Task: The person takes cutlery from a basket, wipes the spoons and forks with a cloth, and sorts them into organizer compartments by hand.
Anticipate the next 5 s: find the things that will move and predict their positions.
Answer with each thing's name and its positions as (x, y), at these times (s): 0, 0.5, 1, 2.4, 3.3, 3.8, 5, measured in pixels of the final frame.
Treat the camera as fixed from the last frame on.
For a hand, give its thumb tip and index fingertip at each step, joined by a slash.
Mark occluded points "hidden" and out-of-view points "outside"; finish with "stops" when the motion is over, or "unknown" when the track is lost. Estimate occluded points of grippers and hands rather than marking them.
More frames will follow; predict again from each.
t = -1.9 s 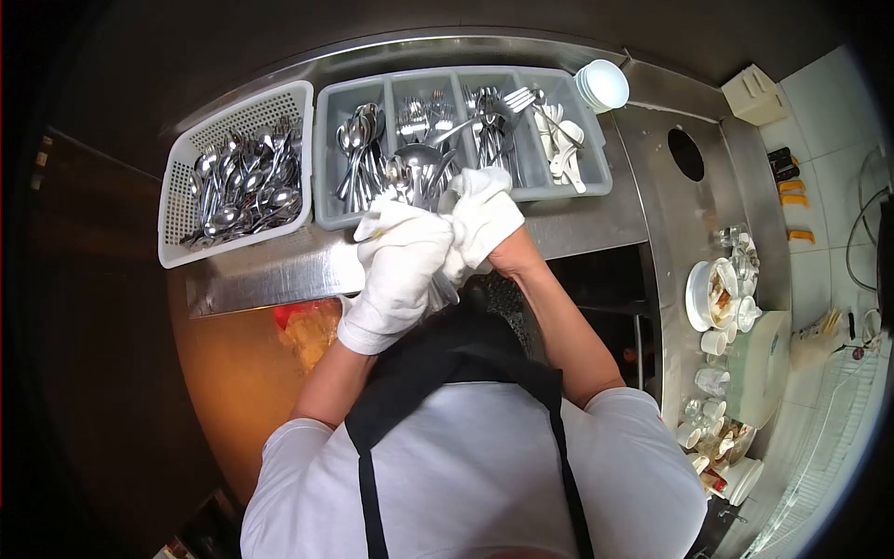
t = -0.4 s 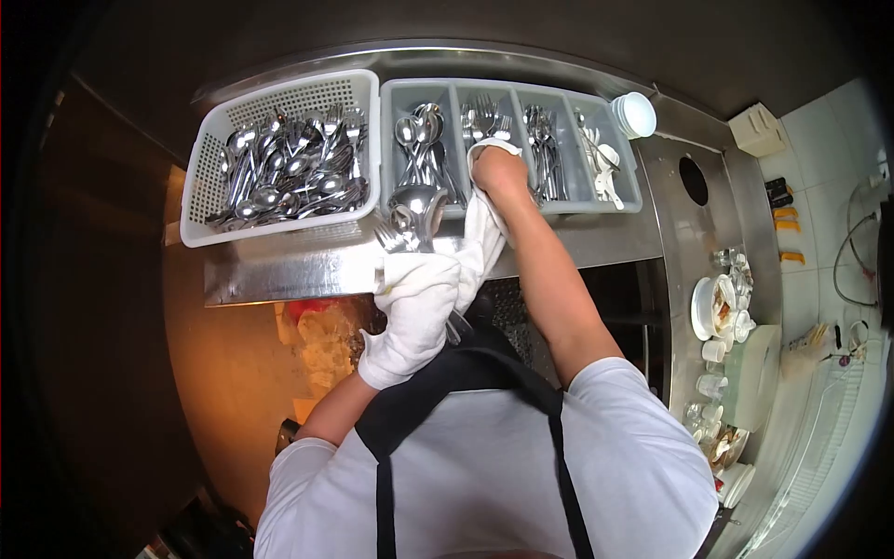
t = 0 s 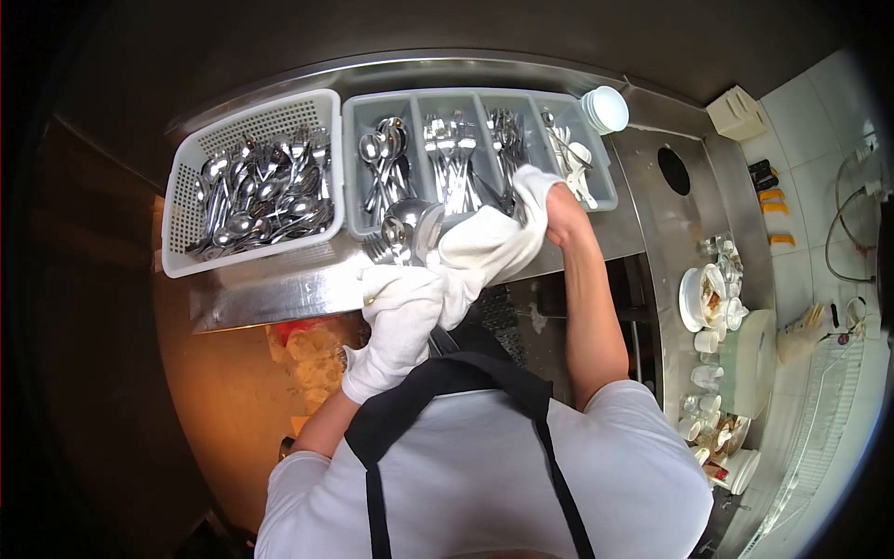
white wiping cloth: (472, 252) (498, 249) (477, 264) (421, 288) (426, 306) (453, 305) (487, 281)
small bunch of spoons and forks: (402, 249) (472, 216) (465, 225) (369, 251) (399, 257) (428, 253) (252, 160)
steel ladle: (412, 221) (480, 195) (474, 207) (379, 216) (411, 224) (442, 223) hidden
large steel serving spoon: hidden hidden (512, 191) (521, 123) stops
large steel fork: hidden (495, 118) (469, 120) (447, 122) (513, 120) (515, 144) hidden
left hand: (440, 292)/(449, 300) (496, 267)/(501, 278) (468, 269)/(485, 282) (426, 296)/(431, 313) (454, 298)/(471, 307) (482, 297)/(479, 327) (267, 232)/(281, 199)
right hand: (522, 166)/(511, 171) (493, 230)/(502, 207) (495, 235)/(485, 241) (439, 158)/(450, 157) (506, 149)/(511, 136) (517, 148)/(527, 145) (609, 255)/(593, 245)

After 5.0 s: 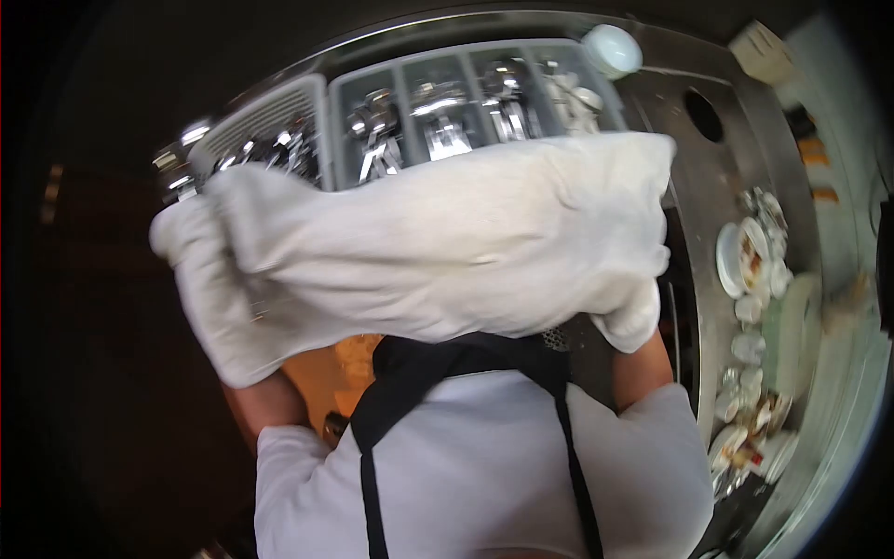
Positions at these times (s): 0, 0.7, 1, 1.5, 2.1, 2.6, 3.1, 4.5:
white wiping cloth: (440, 245) (457, 221) (458, 222) (529, 205) (548, 200) (539, 206) (490, 218) (436, 233)
small bunch of spoons and forks: (184, 170) (388, 222) (416, 205) (492, 181) (543, 152) (538, 153) (473, 177) hidden
steel ladle: hidden hidden (444, 181) (519, 157) (584, 100) (558, 59) stops
left hand: (208, 225)/(213, 196) (426, 244)/(429, 261) (452, 274)/(436, 290) (498, 244)/(490, 263) (562, 202)/(559, 219) (542, 229)/(536, 243) (506, 229)/(499, 246) (417, 220)/(435, 251)
right hand: (614, 208)/(597, 197) (427, 188)/(435, 183) (444, 188)/(448, 176) (526, 154)/(547, 133) (560, 143)/(558, 147) (527, 185)/(525, 176) (488, 191)/(494, 189) (427, 211)/(427, 200)

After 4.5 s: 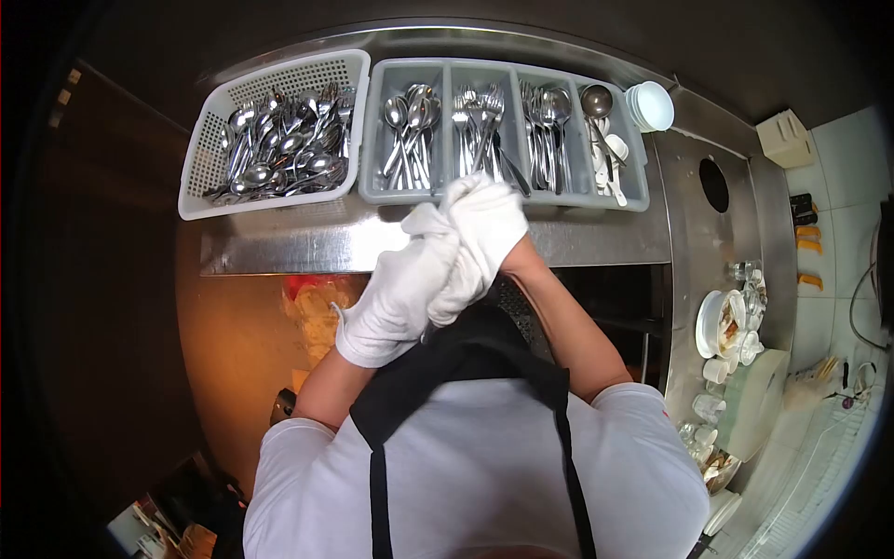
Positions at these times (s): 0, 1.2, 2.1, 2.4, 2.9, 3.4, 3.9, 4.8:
stack of small white bowls: (648, 108) (648, 108) (648, 108) (648, 108) (648, 108) (648, 108) (648, 108) (680, 146)
white wiping cloth: (461, 245) (509, 270) (255, 303) (281, 254) (284, 250) (220, 291) (349, 252) (593, 244)
left hand: (448, 229)/(460, 263) (444, 210)/(474, 217) (268, 291)/(265, 294) (298, 229)/(291, 236) (326, 228)/(307, 229) (223, 264)/(241, 266) (333, 205)/(365, 213) (579, 204)/(583, 206)
right hand: (454, 221)/(456, 210) (543, 251)/(541, 249) (575, 73)/(582, 69) (616, 154)/(614, 146) (498, 157)/(494, 142) (302, 184)/(302, 175) (669, 209)/(665, 209) (693, 150)/(677, 149)

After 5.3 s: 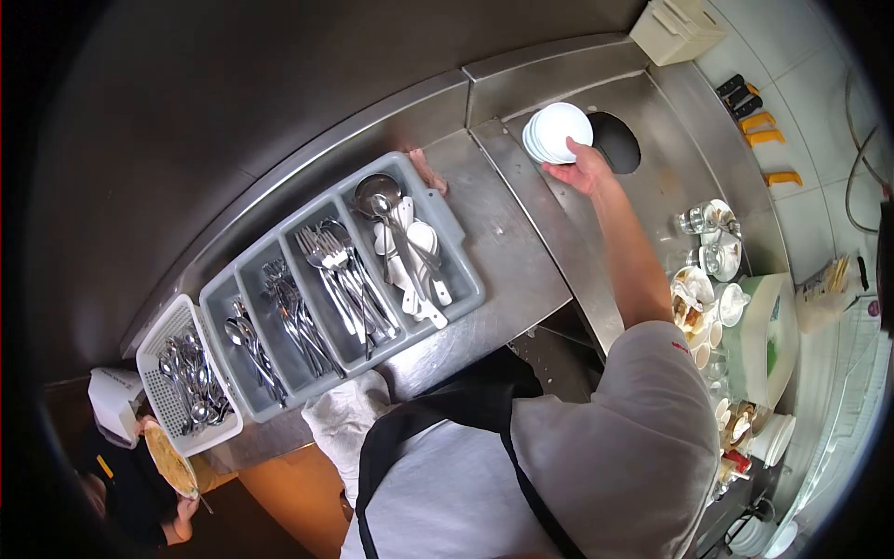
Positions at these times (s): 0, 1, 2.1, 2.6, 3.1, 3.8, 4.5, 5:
white perforated cutlery basket: (187, 376) (187, 376) (204, 365) (199, 365) (205, 368) (204, 357) stops
grey four-compartment cutlery organizer: (335, 284) (348, 273) (365, 269) (364, 287) (360, 257) (331, 267) stops
stack of small white bowls: (557, 134) (479, 138) stops
white wiping cloth: (346, 416) (295, 468) (219, 439) (249, 445) (237, 448) (249, 507) (249, 526) (245, 534)
left hand: (310, 402)/(324, 385) (231, 454)/(227, 411) (199, 444)/(205, 448) (213, 434)/(218, 440) (209, 444)/(214, 452) (230, 495)/(238, 491) (235, 513)/(236, 505) (236, 524)/(237, 522)
right hand: (567, 135)/(557, 142) (483, 229)/(480, 235) (471, 240)/(499, 213) (463, 240)/(483, 230) (468, 222)/(484, 208) (200, 432)/(203, 416) (184, 394)/(182, 365) (178, 387)/(189, 358)

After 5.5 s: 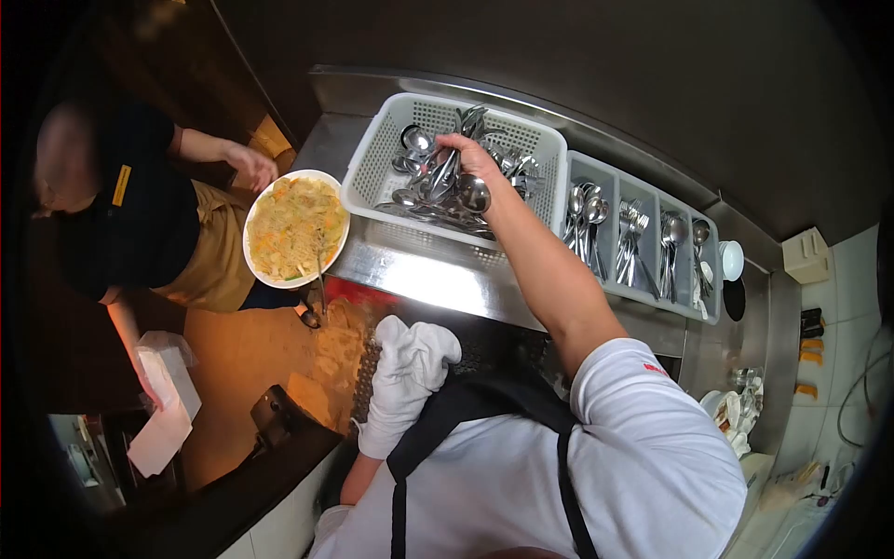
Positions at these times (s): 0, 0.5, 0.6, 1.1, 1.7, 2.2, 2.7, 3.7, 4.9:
white wiping cloth: (416, 356) (531, 309) (552, 282) (510, 286) (523, 255) (525, 319) (603, 328) (557, 296) (654, 319)
large bunch of spoons and forks: (453, 157) (575, 154) (587, 168) (622, 169) (585, 244) (734, 322) (715, 272) (586, 271) (651, 297)
left hand: (414, 339)/(415, 349) (547, 282)/(545, 302) (571, 258)/(567, 267) (511, 243)/(510, 228) (544, 218)/(548, 212) (499, 257)/(512, 276) (612, 310)/(606, 297) (579, 284)/(578, 281) (660, 298)/(642, 277)
right hand: (441, 139)/(440, 147) (551, 138)/(558, 138) (569, 147)/(575, 149) (611, 149)/(615, 151) (571, 257)/(569, 253) (727, 309)/(728, 308) (704, 272)/(701, 271) (595, 260)/(593, 257) (729, 281)/(722, 281)

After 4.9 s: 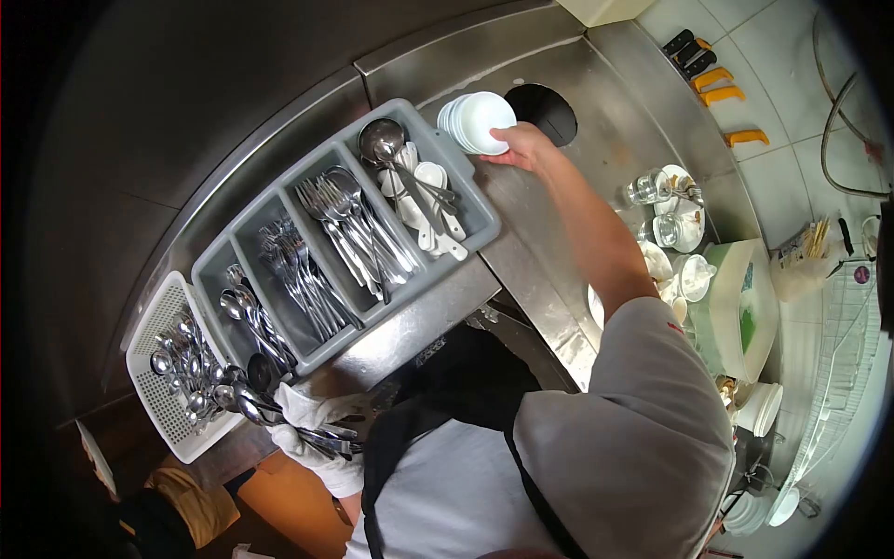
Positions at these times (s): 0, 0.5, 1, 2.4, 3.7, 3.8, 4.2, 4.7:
white perforated cutlery basket: (182, 368) (182, 368) (182, 368) (182, 368) (180, 383) (184, 384) (185, 399) (183, 413)
grey four-compartment cutlery organizer: (342, 238) (342, 238) (342, 238) (342, 241) (271, 298) stops
stack of small white bowls: (478, 123) (466, 111) (520, 165) (574, 249) stops
white wiping cloth: (319, 419) (325, 417) (331, 414) (307, 410) (276, 506) (277, 510) (272, 535) (284, 499)
large bunch of spoons and forks: (286, 415) (289, 405) (286, 405) (281, 403) (258, 499) (260, 503) (254, 528) (263, 506)
left hand: (280, 429)/(272, 388) (295, 417)/(278, 385) (297, 412)/(282, 384) (297, 413)/(293, 395) (282, 501)/(273, 493) (282, 505)/(273, 496) (276, 534)/(267, 524) (274, 506)/(267, 494)
right hand: (490, 128)/(485, 131) (473, 115)/(471, 118) (526, 159)/(518, 157) (439, 158)/(449, 158) (233, 416)/(236, 392) (237, 409)/(241, 388) (245, 419)/(246, 404) (242, 451)/(221, 430)

